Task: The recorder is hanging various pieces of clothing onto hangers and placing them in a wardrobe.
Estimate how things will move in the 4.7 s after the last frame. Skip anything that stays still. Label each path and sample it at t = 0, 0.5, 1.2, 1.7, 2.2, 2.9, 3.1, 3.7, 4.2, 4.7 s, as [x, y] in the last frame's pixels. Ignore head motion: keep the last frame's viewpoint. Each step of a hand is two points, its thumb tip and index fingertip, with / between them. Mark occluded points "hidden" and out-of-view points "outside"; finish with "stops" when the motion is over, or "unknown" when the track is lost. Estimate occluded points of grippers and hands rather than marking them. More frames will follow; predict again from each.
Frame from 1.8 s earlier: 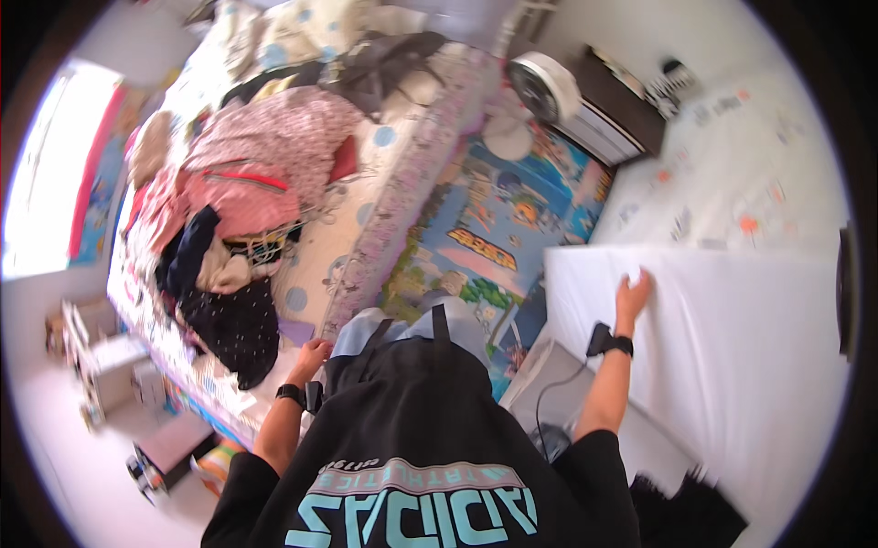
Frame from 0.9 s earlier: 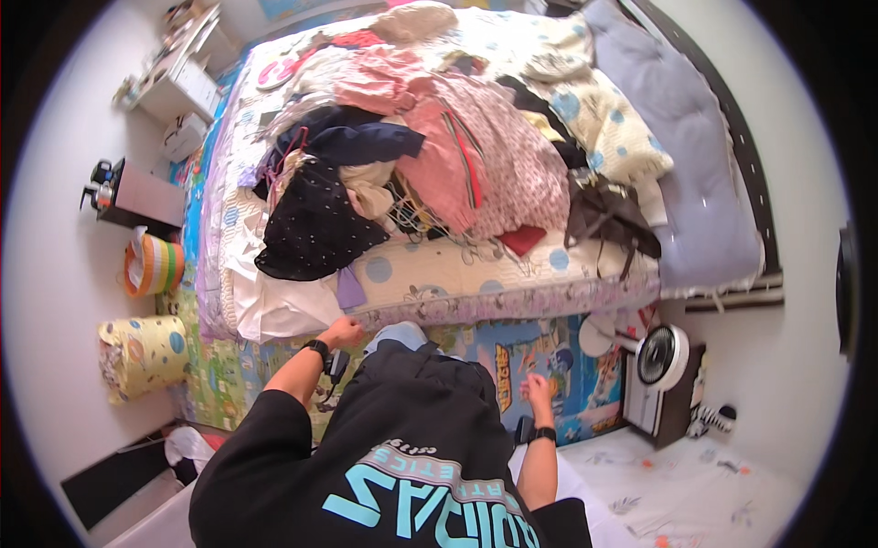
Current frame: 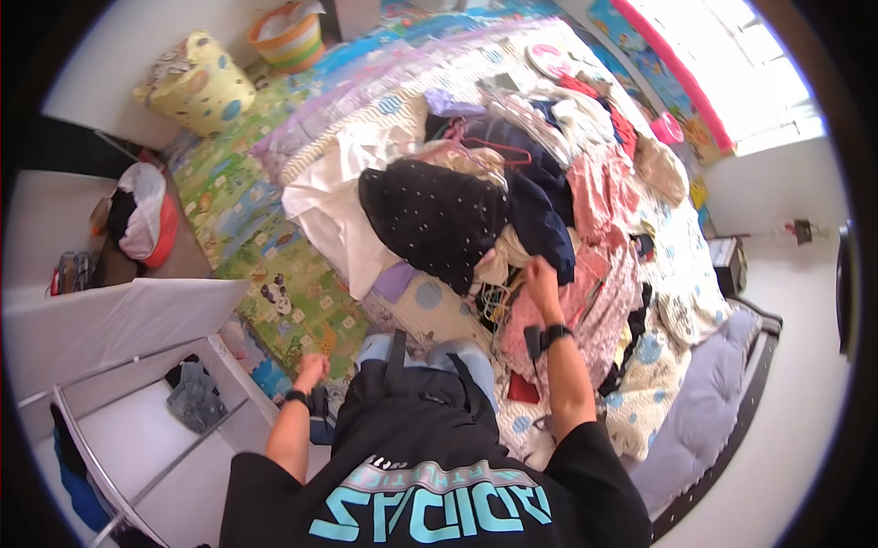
black garment with white speckles: [434, 216] [419, 215] [427, 226] [409, 234] [465, 260] [478, 243] [488, 243] [497, 259] [484, 261] [491, 260]
purple plastic hanger: hidden [467, 228] [476, 245] [483, 249] [495, 248] [537, 238] [541, 237] [572, 255] [580, 330] [590, 414]
left hand: [322, 357]/[328, 364] [354, 434]/[350, 435] [410, 297]/[404, 301] [414, 240]/[433, 245] [531, 274]/[525, 268] [443, 218]/[448, 219] [451, 219]/[457, 215] [504, 264]/[510, 269] [439, 248]/[440, 256] [494, 270]/[486, 275]
right hand: [530, 266]/[530, 266] [469, 233]/[471, 235] [478, 278]/[473, 294] [519, 310]/[507, 331] [547, 300]/[532, 310] [588, 337]/[575, 339] [595, 344]/[583, 346] [608, 360]/[597, 356] [564, 381]/[559, 380] [584, 406]/[575, 413]

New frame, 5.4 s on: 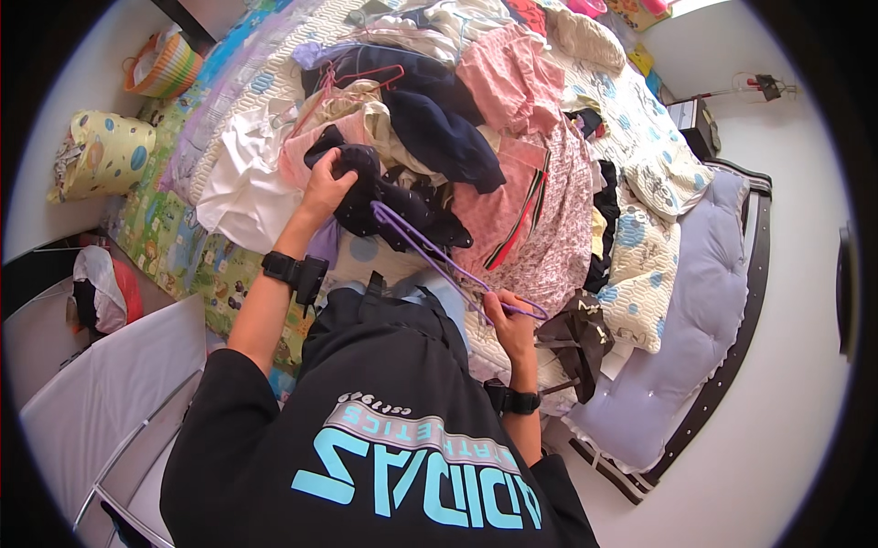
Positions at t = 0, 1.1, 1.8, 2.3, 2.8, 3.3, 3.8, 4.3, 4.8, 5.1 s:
black garment with white speckles: [384, 203] [373, 186] [546, 105] [481, 157] [472, 151] [471, 158] [472, 165] [459, 170] stops
purple plastic hanger: [453, 264] [454, 257] [606, 261] [496, 241] [496, 218] [491, 243] [490, 235] [473, 228] [477, 235] [470, 240]
left hand: [359, 167]/[356, 160] [438, 219]/[439, 200] [414, 194]/[424, 169] [423, 232]/[431, 218] [419, 222]/[422, 208] [398, 225]/[402, 213] [409, 234]/[406, 223] [391, 246]/[395, 236] [393, 224]/[397, 210] [402, 252]/[409, 240]
right hand: [487, 292]/[490, 310] [457, 236]/[448, 249] [624, 230]/[611, 235] [581, 209]/[579, 223] [551, 203]/[550, 207] [538, 206]/[540, 208] [540, 217]/[541, 224] [519, 218]/[519, 217] [513, 225]/[508, 221] [509, 221]/[496, 218]

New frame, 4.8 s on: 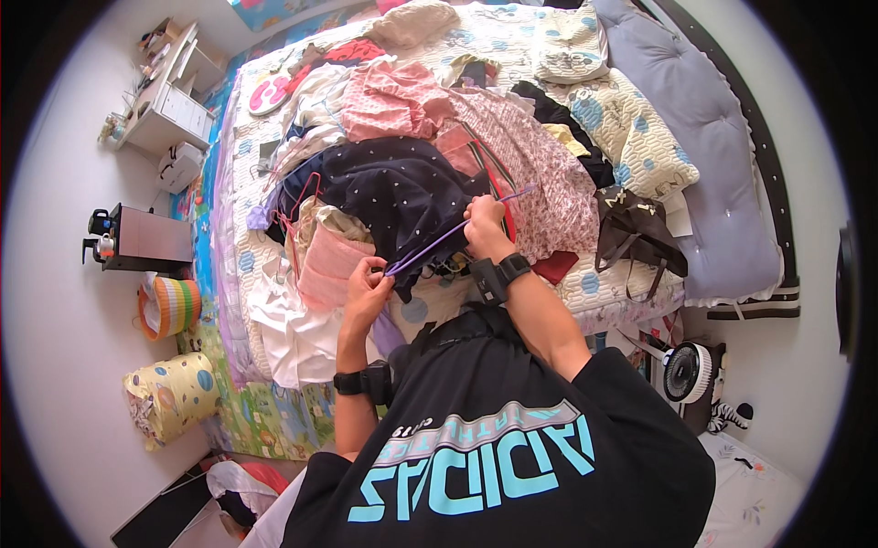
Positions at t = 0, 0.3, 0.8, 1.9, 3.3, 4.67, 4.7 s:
black garment with white speckles: [405, 196] [401, 197] [405, 201] [412, 194] [348, 195] [194, 396] [193, 393]
purple plastic hanger: [460, 229] [457, 237] [464, 243] hidden [306, 182] [112, 370] [112, 373]
left hand: [392, 275]/[387, 264] [412, 288]/[409, 275] [410, 287]/[406, 272] [438, 277]/[438, 269] [272, 287]/[276, 274] [142, 466]/[138, 449] [140, 458]/[136, 440]
right hand: [483, 198]/[476, 199] [477, 198]/[466, 205] [486, 202]/[481, 202] [468, 186]/[468, 195] [458, 149]/[455, 103] [163, 230]/[162, 225] [163, 229]/[162, 223]

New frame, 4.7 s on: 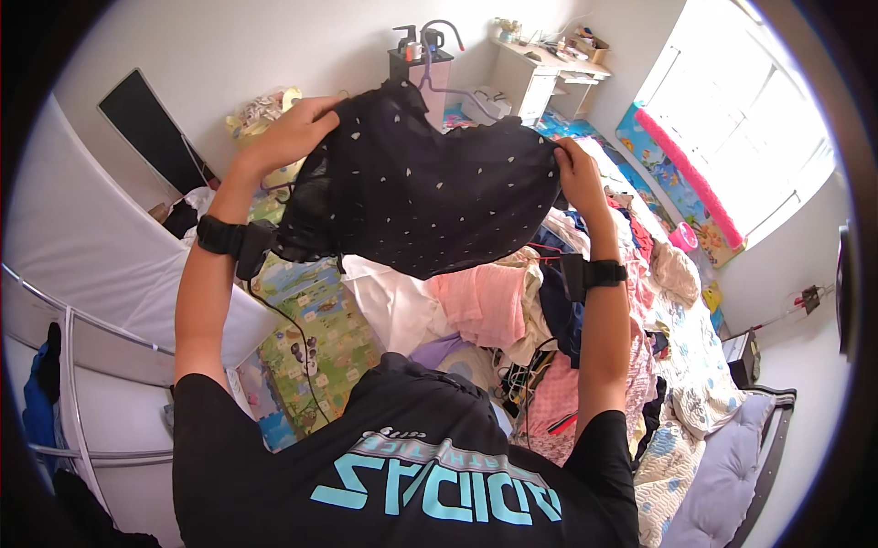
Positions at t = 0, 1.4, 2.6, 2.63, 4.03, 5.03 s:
black garment with white speckles: [418, 185] [507, 232] [498, 322] [501, 321] [603, 430] [585, 396]
purple plastic hanger: [432, 90] [595, 222] [531, 333] [530, 331] [705, 475] [675, 453]
left hand: [340, 111]/[351, 108] [423, 124]/[433, 122] [470, 277]/[455, 288] [468, 273]/[453, 285] [547, 381]/[556, 382] [570, 343]/[584, 337]
right hand: [557, 151]/[557, 147] [627, 213]/[609, 223] [583, 314]/[570, 323] [580, 318]/[567, 326] [683, 498]/[673, 496] [680, 492]/[671, 477]

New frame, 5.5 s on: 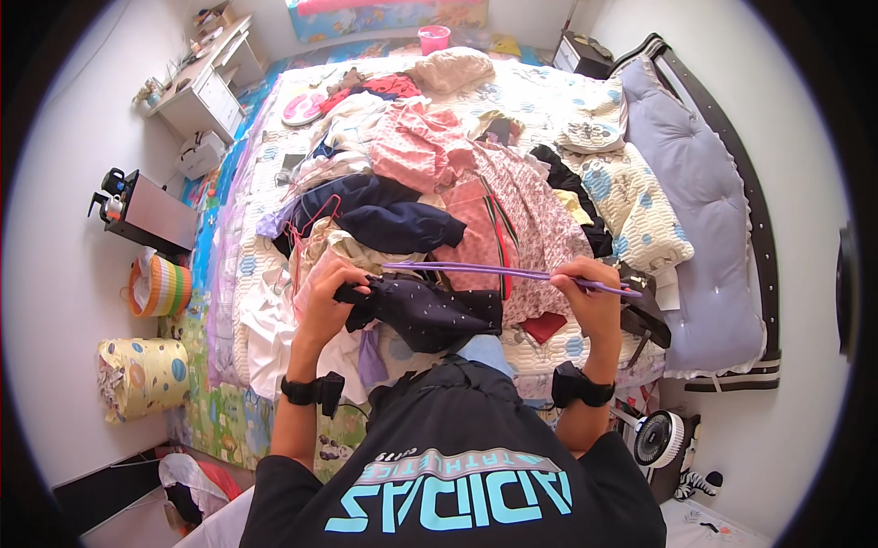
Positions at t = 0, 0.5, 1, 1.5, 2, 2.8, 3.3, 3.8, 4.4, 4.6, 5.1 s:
black garment with white speckles: [428, 310] [410, 318] [378, 337] [329, 347] [334, 317] [324, 322] [384, 307] [382, 343] [291, 370] [263, 400] [263, 471]
purple plastic hanger: [510, 273] [467, 288] [421, 303] [395, 315] [433, 302] [404, 306] [393, 286] [423, 275] [310, 325] [285, 363] [248, 437]
left hand: [358, 291]/[362, 282] [298, 303]/[338, 321] [288, 365]/[339, 356] [329, 345]/[322, 332] [396, 341]/[394, 316] [337, 313]/[332, 329] [367, 353]/[357, 324] [367, 320]/[366, 319] [247, 379]/[242, 376] [220, 418]/[223, 418] [198, 505]/[204, 502]
right hand: [550, 278]/[558, 275] [470, 292]/[484, 284] [415, 321]/[429, 308] [416, 310]/[422, 310] [431, 294]/[435, 301] [425, 306]/[423, 304] [431, 276]/[430, 275] [378, 315]/[379, 302] [341, 345]/[318, 332] [306, 376]/[279, 367] [283, 405]/[270, 407]

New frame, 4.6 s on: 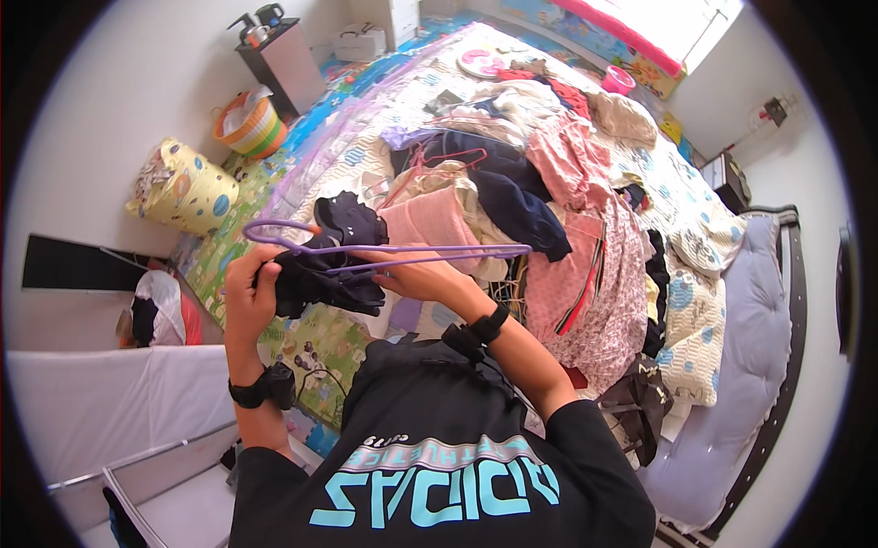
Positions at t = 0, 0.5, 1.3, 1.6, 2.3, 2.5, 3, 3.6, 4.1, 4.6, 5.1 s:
black garment with white speckles: [329, 271] [271, 337] [291, 307] [279, 308] [307, 329] [320, 324] [330, 309] [344, 313] [417, 317] [500, 322] [526, 295]
purple plastic hanger: [377, 252] [282, 297] [283, 259] [273, 278] [303, 312] [311, 311] [316, 291] [329, 297] [434, 291] [527, 329] [513, 254]
left hand: [279, 258]/[280, 260] [181, 329]/[188, 330] [194, 314]/[197, 307] [183, 300]/[190, 312] [233, 295]/[246, 305] [247, 282]/[256, 304] [239, 267]/[250, 288] [265, 262]/[259, 284] [415, 285]/[414, 284] [439, 310]/[422, 311] [458, 344]/[447, 362]
right hand: [380, 278]/[361, 253] [332, 290]/[317, 284] [381, 259]/[371, 244] [379, 285]/[371, 274] [364, 319]/[391, 321] [379, 326]/[403, 317] [403, 332]/[414, 325] [426, 334]/[439, 327] [429, 301]/[438, 287] [550, 334]/[559, 332] [550, 337]/[566, 318]

